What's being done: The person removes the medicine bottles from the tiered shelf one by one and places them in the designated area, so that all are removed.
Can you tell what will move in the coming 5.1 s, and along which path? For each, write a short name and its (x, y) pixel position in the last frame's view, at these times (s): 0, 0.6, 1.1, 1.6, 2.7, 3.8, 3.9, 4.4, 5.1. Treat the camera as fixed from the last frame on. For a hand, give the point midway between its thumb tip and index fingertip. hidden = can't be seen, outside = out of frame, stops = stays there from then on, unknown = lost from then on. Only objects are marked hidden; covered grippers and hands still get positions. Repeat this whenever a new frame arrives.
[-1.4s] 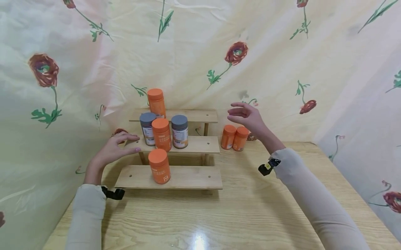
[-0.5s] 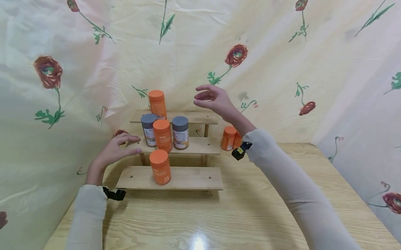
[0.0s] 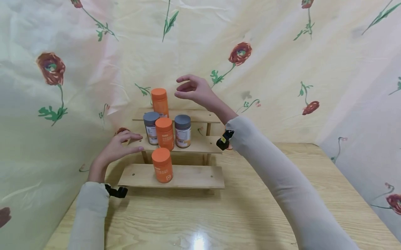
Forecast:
orange medicine bottle: (160, 103) (160, 103) (160, 103) (160, 103) (185, 99) (235, 104) (240, 105) (252, 114) (262, 121)
right hand: (183, 87) (172, 87) (168, 92) (166, 97) (191, 92) (244, 96) (248, 98) (261, 107) (272, 115)

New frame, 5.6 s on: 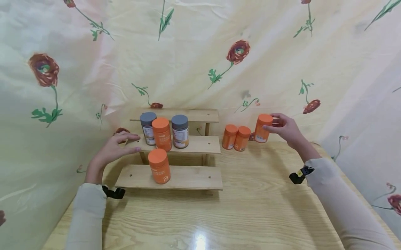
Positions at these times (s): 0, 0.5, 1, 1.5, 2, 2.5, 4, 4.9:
orange medicine bottle: (263, 128) (263, 134) (262, 136) (259, 138) (256, 139) stops
right hand: (272, 121) (272, 127) (270, 130) (267, 132) (265, 133) (264, 134) (267, 128) (247, 118)

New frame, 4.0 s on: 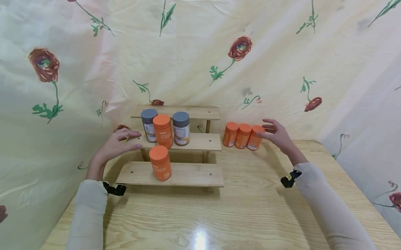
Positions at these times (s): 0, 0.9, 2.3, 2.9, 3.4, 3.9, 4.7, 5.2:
right hand: (268, 126) (248, 116) (199, 127) (196, 123) (193, 122) (189, 124) stops

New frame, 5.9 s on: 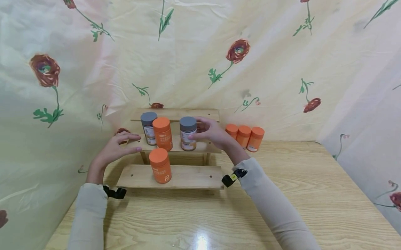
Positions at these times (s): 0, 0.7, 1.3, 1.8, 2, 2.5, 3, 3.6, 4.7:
gray-capped medicine bottle with white label: (189, 133) (196, 133) (210, 130) (224, 129) (229, 130) (238, 131) (248, 134) (262, 137) (274, 138)
right hand: (194, 129) (203, 127) (217, 124) (231, 123) (236, 123) (245, 125) (255, 128) (271, 130) (282, 132)

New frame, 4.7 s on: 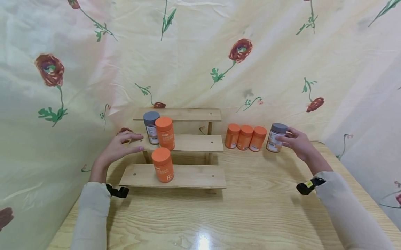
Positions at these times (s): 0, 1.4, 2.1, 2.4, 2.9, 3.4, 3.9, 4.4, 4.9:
right hand: (285, 132) (280, 139) (280, 139) (279, 139) (278, 138) (279, 138) (278, 138) (279, 138) (287, 128)

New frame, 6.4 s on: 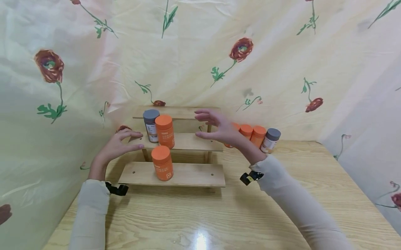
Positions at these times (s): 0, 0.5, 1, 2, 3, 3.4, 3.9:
orange medicine bottle: (165, 132) (165, 132) (165, 132) (165, 132) (167, 131) (174, 130) (177, 130)
right hand: (202, 123) (187, 123) (181, 124) (174, 126) (174, 128) (180, 127) (184, 126)

